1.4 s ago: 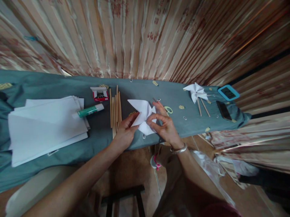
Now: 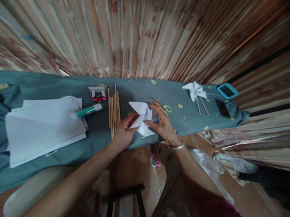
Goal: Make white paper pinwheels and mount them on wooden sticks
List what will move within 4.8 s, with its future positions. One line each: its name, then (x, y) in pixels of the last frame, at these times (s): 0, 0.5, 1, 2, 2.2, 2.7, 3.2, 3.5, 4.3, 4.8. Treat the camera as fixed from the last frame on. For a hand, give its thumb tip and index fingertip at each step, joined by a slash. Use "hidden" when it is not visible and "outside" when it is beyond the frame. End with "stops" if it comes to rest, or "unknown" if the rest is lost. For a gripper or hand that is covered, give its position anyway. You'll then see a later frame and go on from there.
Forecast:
white paper pinwheel: (144, 119) (143, 120) (141, 121) (138, 121) (138, 122) (138, 122) (138, 123) (139, 124) (150, 118) (150, 119)
wooden stick: (116, 106) (116, 106) (116, 106) (116, 106) (116, 106) (116, 106) (116, 106) (116, 106) (116, 106) (123, 102)
left hand: (143, 125)/(143, 115) (143, 126)/(143, 120) (143, 128)/(141, 118) (140, 123)/(136, 118) (141, 124)/(137, 118) (139, 124)/(137, 117) (138, 124)/(136, 119) (139, 125)/(137, 116) (117, 111)/(119, 108) (119, 110)/(121, 107)
right hand: (144, 122)/(148, 107) (144, 124)/(144, 112) (141, 124)/(142, 113) (140, 124)/(139, 116) (141, 122)/(139, 116) (141, 123)/(139, 121) (138, 124)/(138, 120) (139, 124)/(139, 121) (151, 119)/(152, 116) (151, 120)/(151, 117)

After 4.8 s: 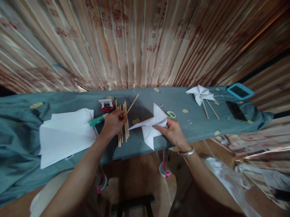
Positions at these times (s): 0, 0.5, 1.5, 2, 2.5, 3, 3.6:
white paper pinwheel: (152, 125) (158, 130) (149, 134) (150, 134) (152, 132) (148, 139) (148, 142)
wooden stick: (129, 110) (132, 123) (137, 124) (136, 126) (137, 129) (138, 133) (131, 138)
left hand: (125, 118)/(126, 115) (136, 136)/(137, 126) (140, 127)/(141, 126) (138, 127)/(140, 128) (140, 131)/(142, 126) (142, 132)/(142, 131) (140, 132)/(138, 134)
right hand: (153, 127)/(154, 123) (159, 132)/(160, 128) (151, 137)/(151, 132) (152, 136)/(151, 131) (154, 134)/(153, 126) (151, 141)/(149, 133) (151, 143)/(148, 134)

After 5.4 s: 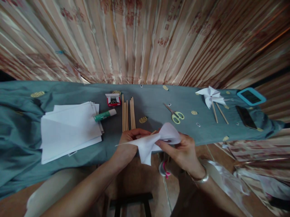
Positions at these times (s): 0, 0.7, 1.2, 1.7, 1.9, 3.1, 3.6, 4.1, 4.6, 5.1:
white paper pinwheel: (154, 142) (156, 158) (157, 156) (157, 155) (158, 155) (156, 157) stops
wooden stick: hidden (147, 144) (155, 142) stops
left hand: (153, 138)/(151, 138) (155, 143)/(154, 142) (154, 148)/(156, 144) (154, 148)/(157, 144) (154, 148)/(156, 145) (155, 145)/(156, 144) (156, 148)/(157, 143) (154, 145)/(156, 143) (154, 145)/(155, 146) (155, 145)/(155, 147)
right hand: (156, 142)/(156, 139) (173, 157)/(159, 147) (170, 153)/(160, 145) (173, 153)/(161, 143) (168, 156)/(160, 144) (168, 156)/(157, 146) (167, 154)/(158, 145) (165, 155)/(158, 147) (165, 157)/(158, 147) (163, 155)/(158, 146)

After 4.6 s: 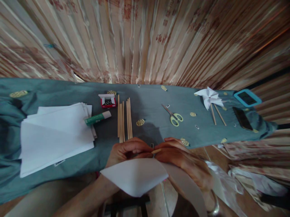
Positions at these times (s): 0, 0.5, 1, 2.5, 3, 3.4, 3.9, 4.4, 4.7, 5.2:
white paper pinwheel: (155, 174) (154, 174) (155, 162) (153, 163) (153, 163) (153, 162) stops
wooden stick: (153, 152) (153, 153) (151, 147) (148, 144) (148, 142) (149, 142) (150, 145) stops
left hand: (152, 154)/(153, 156) (153, 154)/(154, 157) (152, 154)/(152, 150) (150, 145)/(143, 151) (151, 144)/(142, 150) (151, 145)/(146, 149) (149, 152)/(148, 151) stops
right hand: (166, 172)/(157, 159) (163, 169)/(156, 158) (159, 158)/(153, 153) (161, 157)/(154, 154) (159, 156)/(154, 153) (160, 156)/(155, 153) (160, 154)/(154, 150) (160, 155)/(155, 151) (160, 155)/(153, 150) (158, 154)/(155, 151)

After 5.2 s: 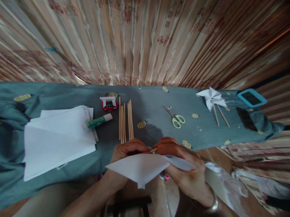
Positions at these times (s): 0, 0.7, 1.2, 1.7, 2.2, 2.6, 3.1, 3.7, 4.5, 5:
white paper pinwheel: (155, 166) (152, 164) (152, 165) (153, 162) (151, 154) (152, 156) (153, 167) (154, 170) (152, 168) (151, 167)
wooden stick: (151, 151) (148, 148) (148, 148) (149, 148) (124, 155) (121, 155) (118, 156) (114, 158) (106, 159) (111, 156)
left hand: (153, 156)/(150, 157) (149, 155)/(147, 154) (149, 154)/(147, 153) (146, 155)/(148, 153) (143, 149)/(148, 149) (145, 149)/(148, 151) (142, 155)/(148, 153) (139, 156)/(149, 155) (130, 151)/(147, 155) unknown
right hand: (160, 159)/(157, 156) (156, 156)/(153, 153) (156, 157)/(152, 155) (155, 156)/(154, 154) (152, 149)/(151, 146) (154, 152)/(151, 140) (159, 157)/(151, 149) (160, 167)/(149, 148) (159, 164)/(147, 147) (148, 158)/(142, 146)

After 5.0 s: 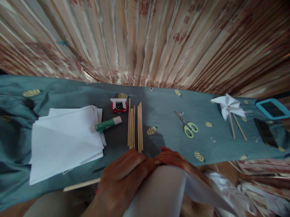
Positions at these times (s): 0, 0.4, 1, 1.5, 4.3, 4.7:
white paper pinwheel: (170, 190) (159, 156) (158, 153) (161, 168) (170, 174) (161, 154)
wooden stick: (123, 169) (125, 164) (128, 161) (127, 166) (128, 179) hidden
right hand: (165, 176)/(158, 162) (158, 155)/(153, 150) (158, 153)/(152, 146) (166, 162)/(158, 152) unknown

